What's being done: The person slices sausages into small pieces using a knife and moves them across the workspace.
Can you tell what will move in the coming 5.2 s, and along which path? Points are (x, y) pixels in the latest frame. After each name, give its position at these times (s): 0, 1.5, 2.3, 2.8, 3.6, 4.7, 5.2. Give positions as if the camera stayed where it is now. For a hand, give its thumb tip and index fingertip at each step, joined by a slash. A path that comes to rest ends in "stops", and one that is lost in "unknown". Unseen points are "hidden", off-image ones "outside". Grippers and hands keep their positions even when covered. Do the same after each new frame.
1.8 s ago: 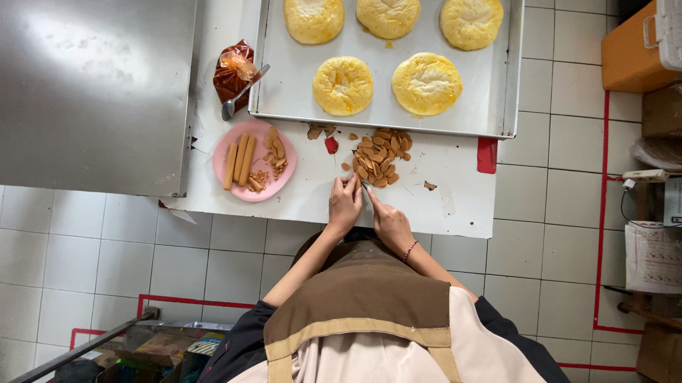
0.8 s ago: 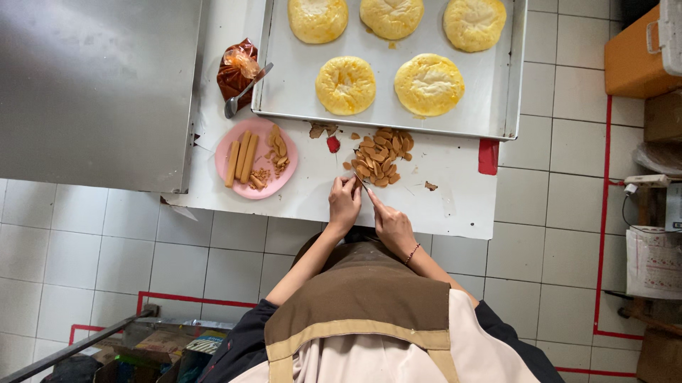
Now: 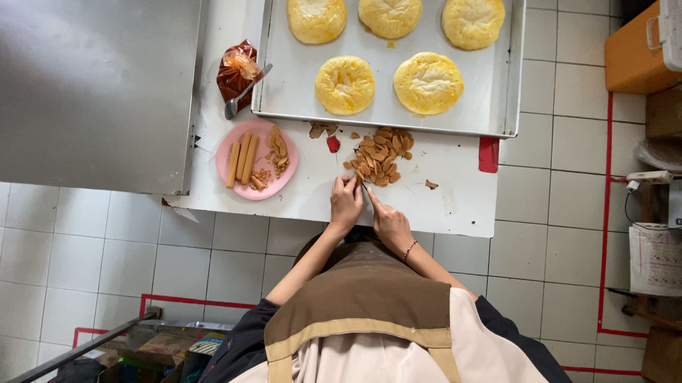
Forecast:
small knife with light blue handle: (365, 188) (364, 191) (364, 191) (385, 183) (378, 178) (368, 186) (367, 188)
light brown sausage: (250, 159) (250, 159) (250, 159) (250, 159) (247, 150) (357, 187) (357, 186)
left hand: (359, 186)/(356, 176) (357, 187)/(354, 177) (356, 184)/(354, 181) (343, 167)/(340, 169) (249, 150)/(242, 143) (360, 191)/(354, 174) (362, 191)/(354, 173)
right hand: (377, 208)/(370, 186) (375, 209)/(368, 187) (372, 211)/(368, 187) (387, 195)/(388, 172) (379, 201)/(378, 179) (375, 206)/(372, 183) (378, 210)/(369, 184)

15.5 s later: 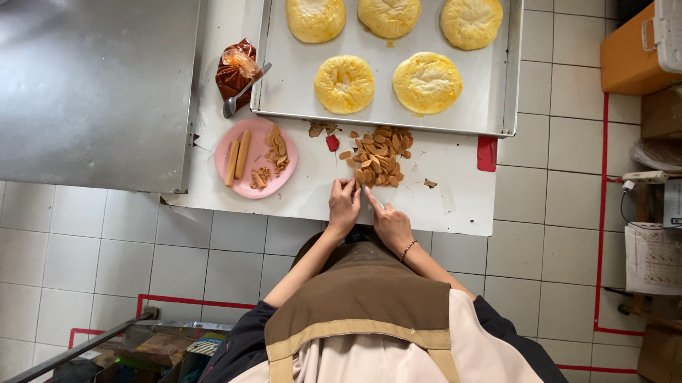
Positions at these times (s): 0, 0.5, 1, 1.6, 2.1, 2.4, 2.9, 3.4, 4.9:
small knife with light blue handle: (365, 189) (364, 188) (366, 190) (375, 199) (380, 185) (385, 181) (369, 193) (374, 186) (368, 189)
light brown sausage: (231, 163) (231, 163) (231, 163) (231, 163) (231, 163) (230, 166) (312, 173) (327, 180) (354, 190)
light brown sausage: (242, 154) (242, 154) (242, 154) (242, 154) (242, 154) (240, 158) (318, 165) (337, 172) (322, 170)
left hand: (358, 191)/(355, 179) (358, 190)/(355, 180) (357, 189)/(356, 183) (356, 180)/(354, 173) (313, 168)/(309, 156) (247, 161)/(223, 158) (323, 170)/(311, 159) (337, 178)/(335, 161) (359, 195)/(351, 178)
right hand: (378, 210)/(367, 189) (376, 212)/(369, 189) (377, 212)/(370, 190) (381, 200)/(375, 185) (384, 197)/(380, 179) (388, 194)/(385, 180) (376, 209)/(370, 189) (381, 206)/(376, 181) (376, 211)/(369, 188)

